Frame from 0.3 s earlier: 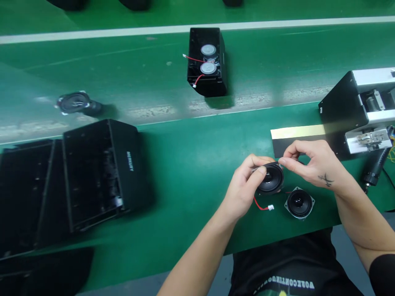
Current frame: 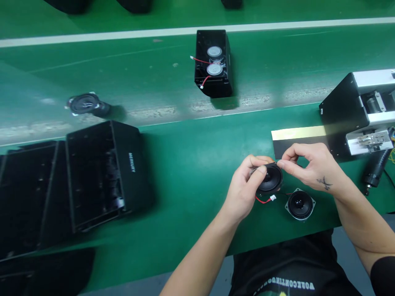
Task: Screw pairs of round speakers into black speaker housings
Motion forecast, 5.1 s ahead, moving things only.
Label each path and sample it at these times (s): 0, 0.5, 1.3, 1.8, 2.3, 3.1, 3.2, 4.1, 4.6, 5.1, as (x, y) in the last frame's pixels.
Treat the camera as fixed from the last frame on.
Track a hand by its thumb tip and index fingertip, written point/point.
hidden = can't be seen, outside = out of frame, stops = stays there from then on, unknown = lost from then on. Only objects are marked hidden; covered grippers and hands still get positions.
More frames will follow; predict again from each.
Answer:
round speaker with red wire: (270, 178) (267, 179) (272, 186) (271, 179) (274, 181) (270, 179) (270, 179) (259, 180) (260, 179) (233, 175)
round speaker with dark wire: (300, 204) (300, 204) (300, 204) (300, 204) (300, 204) (300, 204) (300, 204) (300, 204) (300, 204) (302, 179)
left hand: (270, 166)/(266, 170) (268, 163)/(262, 172) (274, 175)/(275, 173) (275, 172)/(283, 175) (272, 169)/(279, 173) (264, 167)/(270, 169) (265, 168)/(270, 170) (268, 174)/(263, 177) (263, 167)/(255, 173) (228, 159)/(230, 159)
right hand: (278, 162)/(284, 168) (275, 161)/(280, 169) (272, 172)/(276, 173) (282, 164)/(286, 167) (282, 163)/(286, 166) (278, 167)/(286, 172) (278, 167)/(286, 173) (276, 172)/(284, 181) (279, 176)/(288, 173) (299, 169)/(297, 171)

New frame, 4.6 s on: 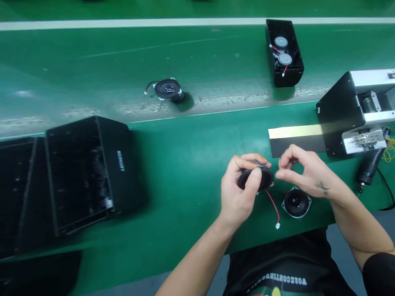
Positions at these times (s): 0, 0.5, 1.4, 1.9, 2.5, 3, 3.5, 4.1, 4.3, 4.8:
round speaker with red wire: (257, 178) (230, 175) (275, 165) (322, 133) (324, 130) (309, 131) (323, 132) (337, 136) (323, 140) (314, 163)
round speaker with dark wire: (297, 202) (299, 178) (292, 127) stops
round speaker with red wire: (168, 90) (168, 90) (168, 90) (168, 90) (214, 76) (216, 84) (231, 100) (225, 86) (214, 125) (211, 151)
black speaker housing: (93, 173) (93, 173) (93, 173) (211, 168) (270, 183) stops
left hand: (260, 166)/(252, 172) (225, 159)/(226, 158) (216, 157)/(203, 137) (188, 190)/(204, 181) (226, 112)/(230, 95) (222, 82)/(214, 74) (242, 109)/(236, 93) (232, 98)/(224, 75) (218, 125)/(205, 106) (217, 153)/(210, 142)
right hand: (276, 175)/(286, 172) (296, 168)/(294, 170) (280, 161)/(269, 154) (328, 143)/(319, 137) (334, 137)/(330, 123) (320, 144)/(316, 125) (334, 145)/(326, 127) (351, 144)/(327, 127) (340, 140)/(312, 136) (329, 180)/(319, 147)

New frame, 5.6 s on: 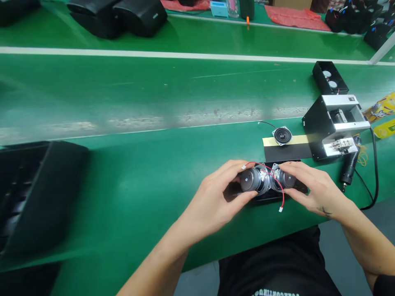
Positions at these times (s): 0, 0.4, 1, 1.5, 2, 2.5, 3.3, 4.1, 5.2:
round speaker with red wire: (283, 178) (279, 178) (278, 179) (279, 178) (277, 180) (276, 180) (276, 180) (296, 179) (296, 179)
round speaker with red wire: (253, 180) (254, 180) (255, 181) (254, 180) (254, 178) (254, 177) (254, 178) (282, 179) (282, 179)
black electric screwdriver with yellow cord: (350, 164) (350, 164) (350, 164) (350, 164) (350, 164) (350, 164) (350, 164) (350, 164) (363, 167)
left hand: (254, 187)/(254, 169) (249, 188)/(254, 175) (249, 187)/(254, 181) (250, 189)/(255, 182) (247, 187)/(254, 183) (249, 185)/(254, 184) (249, 186)/(254, 183) (273, 201)/(278, 179) (273, 190)/(283, 178)
right hand: (285, 187)/(279, 169) (284, 183)/(274, 172) (283, 184)/(275, 174) (285, 183)/(277, 174) (282, 183)/(275, 177) (282, 183)/(276, 179) (281, 182)/(276, 177) (353, 162)/(358, 159) (367, 162)/(355, 165)

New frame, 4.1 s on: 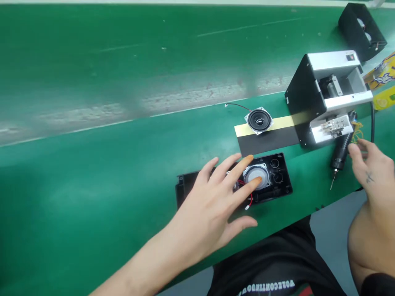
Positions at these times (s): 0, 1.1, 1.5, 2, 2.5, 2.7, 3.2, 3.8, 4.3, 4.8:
black electric screwdriver with yellow cord: (343, 148) (358, 153) outside outside outside outside (379, 117) (353, 105) (354, 104) (359, 107)
left hand: (253, 207)/(258, 181) (255, 190)/(266, 175) (266, 188)/(278, 175) (270, 190)/(279, 176) (269, 197)/(282, 176) (267, 197)/(281, 177) (268, 195)/(281, 177) (268, 194)/(280, 177) stops
right hand: (348, 146)/(352, 142) (366, 148)/(350, 150) unknown

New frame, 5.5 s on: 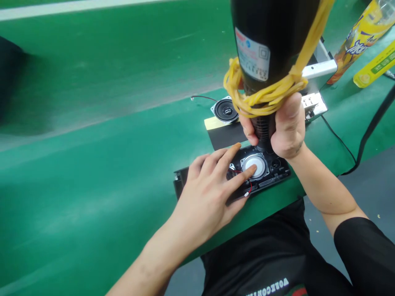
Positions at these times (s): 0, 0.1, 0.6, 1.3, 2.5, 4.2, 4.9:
black electric screwdriver with yellow cord: (268, 66) (277, 67) hidden hidden (346, 98) hidden (290, 97)
left hand: (243, 188)/(253, 169) (243, 188)/(253, 169) (261, 163)/(261, 149) (261, 161)/(263, 164) (263, 161)/(262, 163) (252, 189)/(255, 164) (250, 186)/(255, 164)

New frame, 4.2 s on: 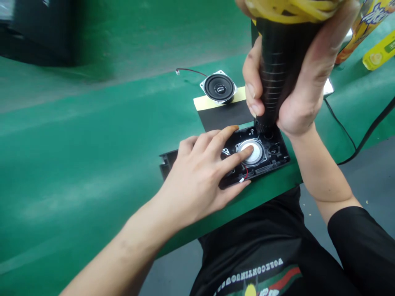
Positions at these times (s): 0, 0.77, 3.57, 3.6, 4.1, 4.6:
left hand: (246, 175)/(250, 150) (245, 172)/(251, 150) (159, 184)/(163, 148) (161, 184)/(172, 149) (239, 197)/(240, 161) (239, 186)/(251, 157)

